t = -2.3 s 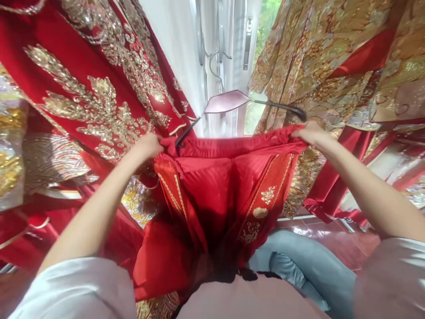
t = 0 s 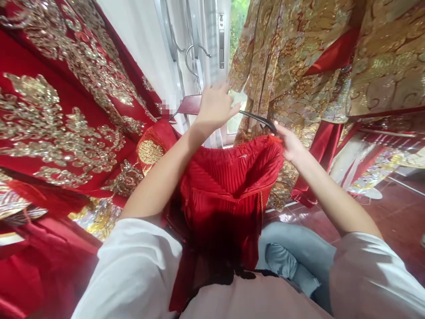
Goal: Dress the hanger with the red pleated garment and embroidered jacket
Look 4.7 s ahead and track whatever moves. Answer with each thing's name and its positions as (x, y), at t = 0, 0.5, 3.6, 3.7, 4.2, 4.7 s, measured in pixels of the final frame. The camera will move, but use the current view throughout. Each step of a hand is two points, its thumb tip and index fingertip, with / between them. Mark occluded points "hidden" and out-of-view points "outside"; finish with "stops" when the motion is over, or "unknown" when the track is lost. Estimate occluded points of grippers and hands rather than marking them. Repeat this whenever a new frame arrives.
red pleated skirt with gold embroidery: (222, 195) (224, 178) (212, 178) stops
left hand: (240, 105)/(233, 109) (240, 104)/(230, 109) (175, 109)/(152, 124) (178, 113)/(155, 127) (178, 117)/(167, 127) (199, 176)/(189, 181)
right hand: (271, 123)/(268, 131) (283, 98)/(294, 82) (238, 110)/(251, 120) (239, 110)/(253, 120) (243, 107)/(257, 119) (236, 167)/(245, 171)

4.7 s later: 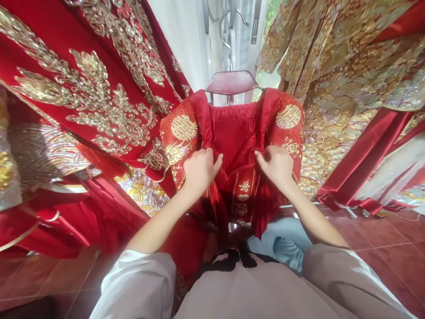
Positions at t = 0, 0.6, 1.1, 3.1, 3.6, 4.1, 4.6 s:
left hand: (220, 160)/(210, 163) (233, 195)/(229, 200) (231, 201)/(231, 207) (231, 190)/(233, 193) (231, 189)/(228, 194) (221, 188)/(223, 191) (229, 171)/(229, 176)
right hand: (259, 155)/(267, 160) (252, 166)/(260, 174) (254, 190)/(254, 185) (227, 171)/(224, 182) (230, 165)/(231, 160) (227, 186)/(225, 192) (242, 176)/(238, 183)

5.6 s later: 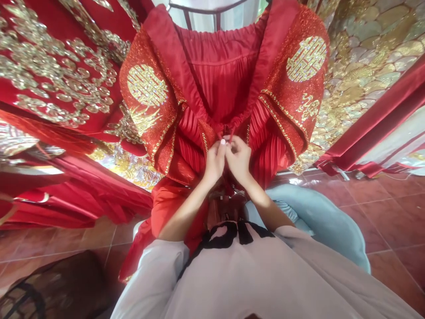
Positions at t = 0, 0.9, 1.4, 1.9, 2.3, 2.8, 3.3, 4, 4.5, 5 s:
red pleated skirt with gold embroidery: (224, 106) (226, 110) (225, 120) (225, 118) (225, 120) (223, 127) (224, 133) (225, 135) (227, 137) (226, 139)
left hand: (223, 140)/(231, 144) (239, 151)/(234, 156) (185, 92)/(178, 112) (206, 87)/(189, 73) (210, 90)/(209, 95) (188, 59)/(171, 59) (183, 33)/(185, 38) (218, 83)/(217, 85) (218, 82)/(216, 86) (215, 81)/(214, 84)
right hand: (225, 145)/(222, 140) (237, 141)/(237, 140) (308, 66)/(285, 76) (253, 58)/(258, 8) (248, 67)/(243, 78) (271, 43)/(272, 45) (231, 86)/(240, 83) (224, 76)/(216, 80) (221, 77)/(219, 84) (219, 70)/(225, 73)

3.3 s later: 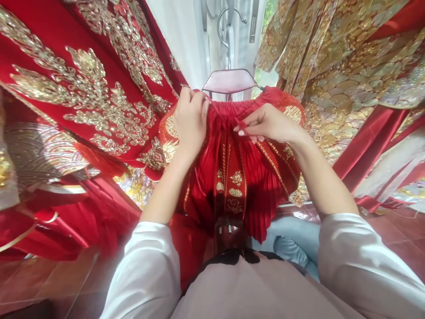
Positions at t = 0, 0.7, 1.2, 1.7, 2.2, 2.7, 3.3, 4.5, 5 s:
red pleated skirt with gold embroidery: (231, 164) (232, 165) (233, 167) (233, 169) (232, 165) (231, 163) (231, 164) (218, 161) (218, 161)
red jacket with gold phoenix embroidery: (189, 248) (189, 248) (189, 248) (189, 248) (189, 248) (189, 248) (189, 248) (134, 287) (123, 293)
left hand: (209, 103)/(210, 106) (228, 129)/(228, 131) (229, 130)/(228, 132) (227, 129)/(226, 131) (226, 131)/(223, 132) (215, 130)/(214, 130) (218, 117)/(212, 124) unknown
right hand: (239, 134)/(245, 132) (233, 126)/(228, 128) (232, 127)/(230, 130) (230, 123)/(234, 124) (244, 122)/(243, 121) (243, 121)/(242, 124) (244, 116)/(248, 120) (163, 217)/(153, 218) (153, 233)/(151, 232)

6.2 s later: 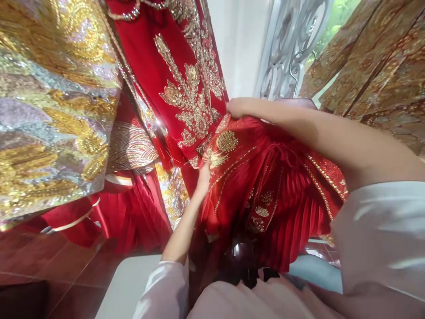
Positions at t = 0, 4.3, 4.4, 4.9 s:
red jacket with gold phoenix embroidery: (212, 199) (362, 114) (406, 122) (407, 148)
left hand: (212, 165)/(214, 162) (330, 105)/(322, 101) (340, 102)/(325, 100) (341, 160)/(362, 153)

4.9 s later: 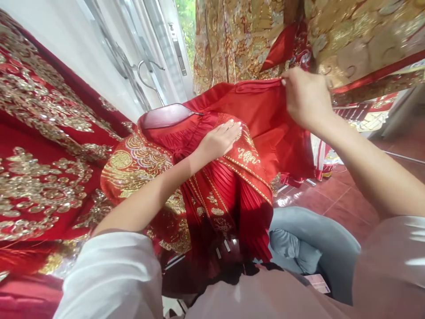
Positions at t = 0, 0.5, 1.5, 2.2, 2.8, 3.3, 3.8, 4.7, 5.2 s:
red jacket with gold phoenix embroidery: (256, 120) (182, 173) (189, 173) (189, 156) (191, 160) (188, 160) (192, 167) (195, 173) (193, 175)
left hand: (233, 142)/(242, 131) (201, 173)/(201, 173) (124, 157)/(131, 157) (175, 244)/(181, 229) (202, 228)/(205, 224) (208, 225)/(205, 225) (202, 247)/(199, 249) (218, 236)/(213, 233) (216, 237)/(209, 232)
right hand: (282, 88)/(276, 87) (227, 176)/(215, 168) (222, 128)/(219, 123) unknown

